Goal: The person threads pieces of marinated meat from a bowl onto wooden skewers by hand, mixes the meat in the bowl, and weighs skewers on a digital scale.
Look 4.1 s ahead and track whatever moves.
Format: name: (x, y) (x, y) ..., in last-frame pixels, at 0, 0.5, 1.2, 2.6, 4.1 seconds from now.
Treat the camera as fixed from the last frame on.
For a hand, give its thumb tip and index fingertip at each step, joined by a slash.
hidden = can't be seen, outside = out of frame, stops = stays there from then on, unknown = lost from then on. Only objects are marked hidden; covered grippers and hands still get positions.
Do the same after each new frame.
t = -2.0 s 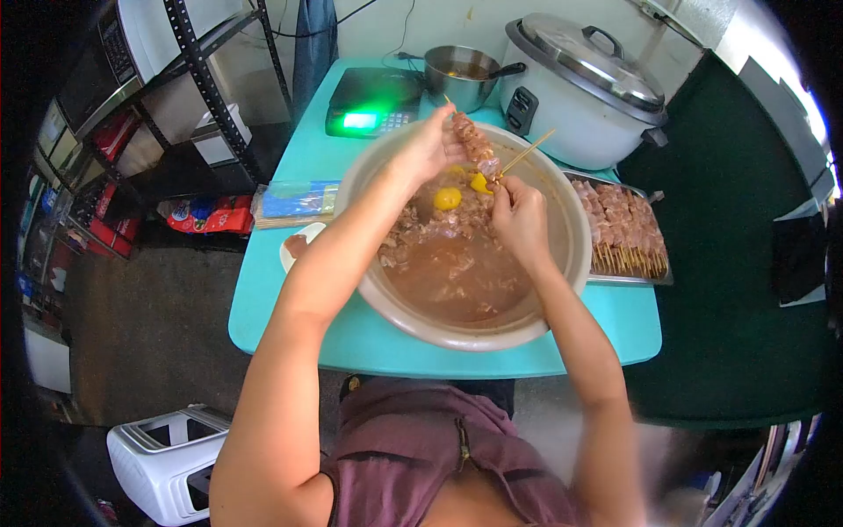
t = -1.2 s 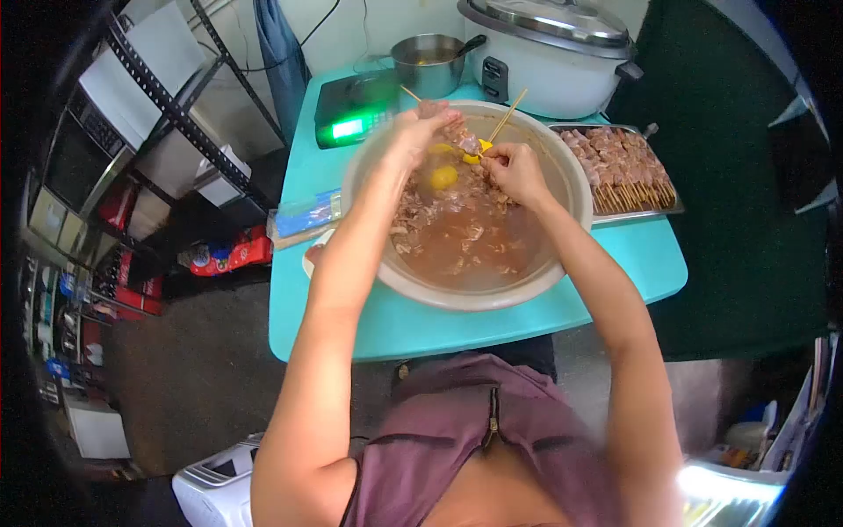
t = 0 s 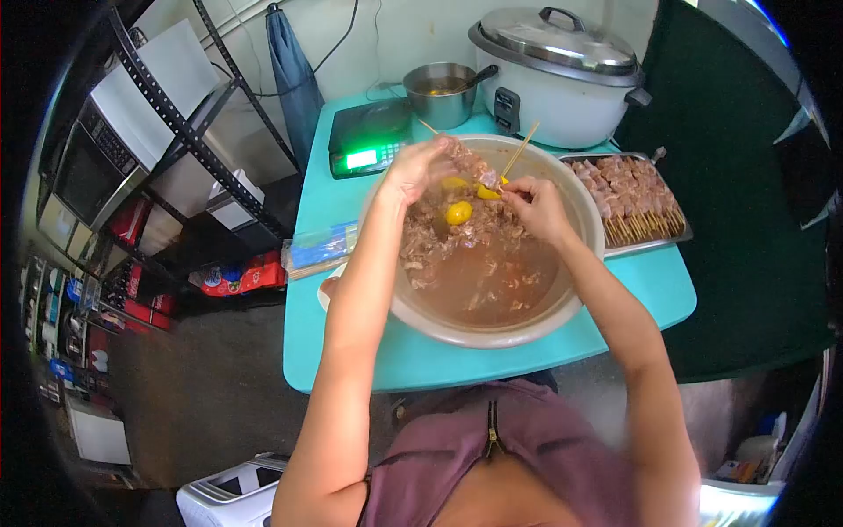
wooden skewer threaded with meat: (466, 159) (466, 152) (468, 153) (464, 159) (382, 114)
left hand: (445, 135)/(450, 134) (491, 157)/(493, 158) (476, 148)/(483, 155) (452, 140)/(455, 141) (482, 230)/(472, 205)
right hand: (507, 193)/(507, 187) (508, 190)/(509, 186) (502, 191)/(503, 189) (502, 196)/(503, 192) (407, 114)/(406, 112)

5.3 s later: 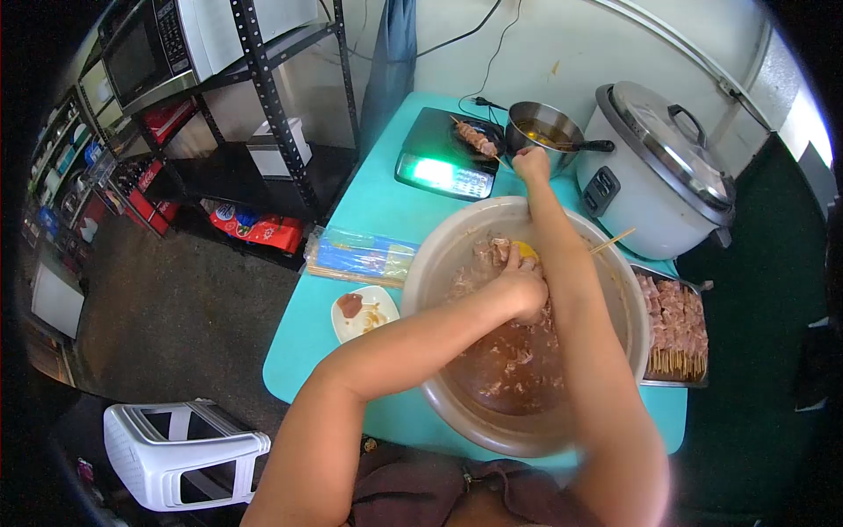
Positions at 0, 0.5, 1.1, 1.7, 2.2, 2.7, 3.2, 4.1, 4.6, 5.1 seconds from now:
wooden skewer threaded with meat: (477, 140) (477, 140) (477, 140) (477, 140) (592, 93) (607, 240) (612, 244) (614, 246) (608, 248) (596, 335)
left hand: (537, 317)/(539, 277) (538, 316)/(542, 277) (534, 311)/(541, 276) (532, 315)/(536, 277) (532, 241)/(532, 230) (539, 276)/(543, 267) (461, 331)/(470, 334) (530, 314)/(529, 305) (515, 343)/(522, 336) (552, 239)/(545, 222)
right hand: (519, 156)/(518, 150) (517, 158)/(515, 155) (512, 157)/(511, 156) (500, 158)/(502, 164) (589, 124)/(579, 123) (608, 298)/(594, 298) (619, 297)/(609, 291) (623, 295)/(613, 291) (623, 294)/(611, 291) (613, 376)/(603, 381)

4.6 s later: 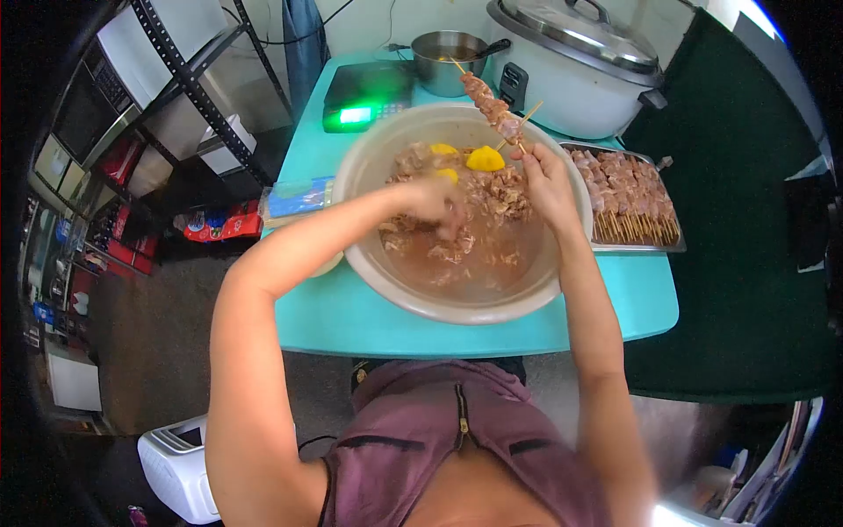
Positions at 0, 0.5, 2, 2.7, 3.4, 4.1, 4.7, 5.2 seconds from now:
wooden skewer threaded with meat: (491, 108) (489, 174) (485, 179) stops
left hand: (446, 225)/(453, 219) (446, 122)/(443, 114) (452, 119)/(451, 114) (445, 113)/(451, 119) (436, 112)/(443, 118) (443, 118)/(446, 124) stops
right hand: (527, 147)/(517, 150) (532, 217)/(528, 228) (523, 225)/(526, 231) stops

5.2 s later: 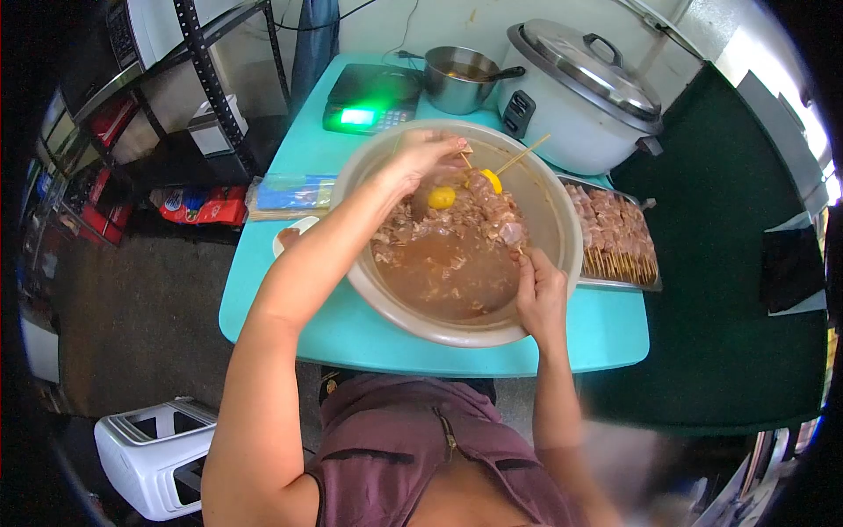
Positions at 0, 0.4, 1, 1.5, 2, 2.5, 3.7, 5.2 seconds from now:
wooden skewer threaded with meat: (495, 209) (497, 209) (499, 209) (498, 208) (497, 205) (498, 202) (429, 83) (398, 79)
left hand: (463, 137)/(464, 142) (468, 146)/(468, 149) (474, 151)/(476, 153) (475, 152)/(476, 156) (477, 154)/(480, 156) (481, 145)/(484, 151) (462, 226)/(471, 194) (455, 229)/(463, 203)
right hand: (527, 254)/(528, 264) (527, 257)/(526, 262) (527, 256)/(526, 263) (526, 257)/(527, 264) (525, 255)/(523, 261) (526, 252)/(524, 260) (473, 110)/(472, 105) (427, 92)/(435, 90)

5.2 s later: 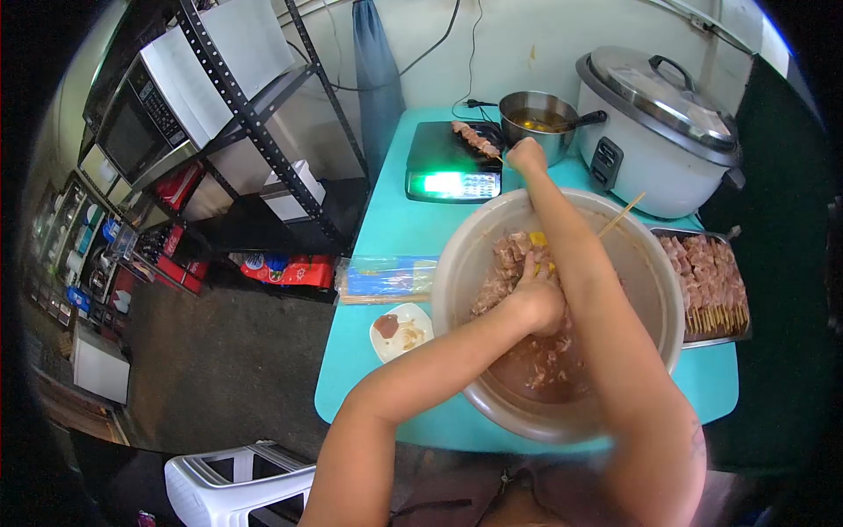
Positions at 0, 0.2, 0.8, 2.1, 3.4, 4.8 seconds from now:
wooden skewer threaded with meat: (477, 140) (477, 140) (477, 140) (478, 141) (573, 253) (610, 240)
left hand: (560, 316)/(566, 283) (555, 312)/(563, 283) (555, 309)/(566, 277) (550, 312)/(566, 271) (540, 201)/(540, 202) (573, 251)/(572, 240)
right hand: (510, 151)/(517, 147) (515, 151)/(514, 148) (515, 151)/(514, 147) (504, 156)/(514, 151) (613, 289)/(611, 282) (626, 294)/(619, 300)

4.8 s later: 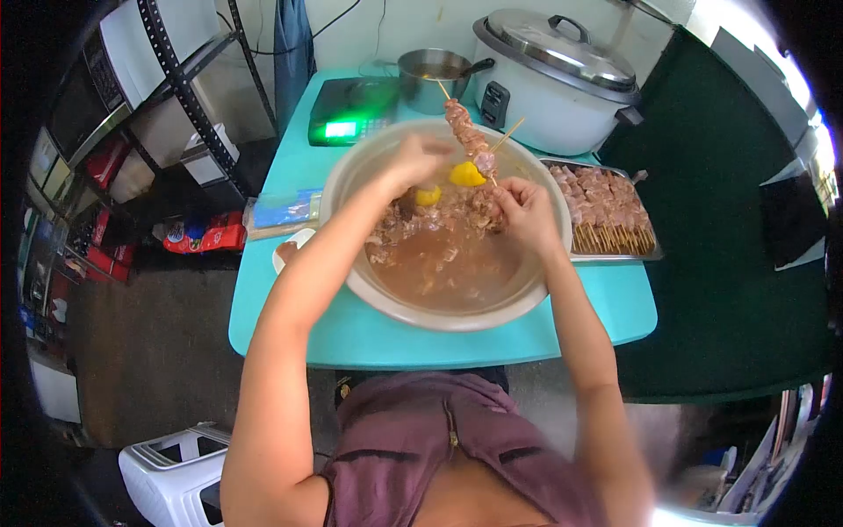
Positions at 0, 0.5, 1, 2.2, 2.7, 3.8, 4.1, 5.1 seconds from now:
wooden skewer threaded with meat: (469, 137) (482, 128) (481, 135) (473, 146) (465, 148) (461, 155) (525, 142) (550, 141)
left hand: (445, 160)/(446, 153) (492, 143)/(498, 149) (494, 156)/(500, 163) (479, 142)/(489, 149) (448, 106)/(464, 114) (465, 129)/(461, 118) (468, 144)/(452, 126) (447, 190)/(459, 187)
right hand: (495, 189)/(490, 196) (493, 187)/(486, 186) (495, 189)/(488, 190) (490, 195)/(482, 201) (486, 198)/(481, 204) (486, 199)/(481, 207) (522, 183)/(515, 187) (542, 180)/(534, 178)

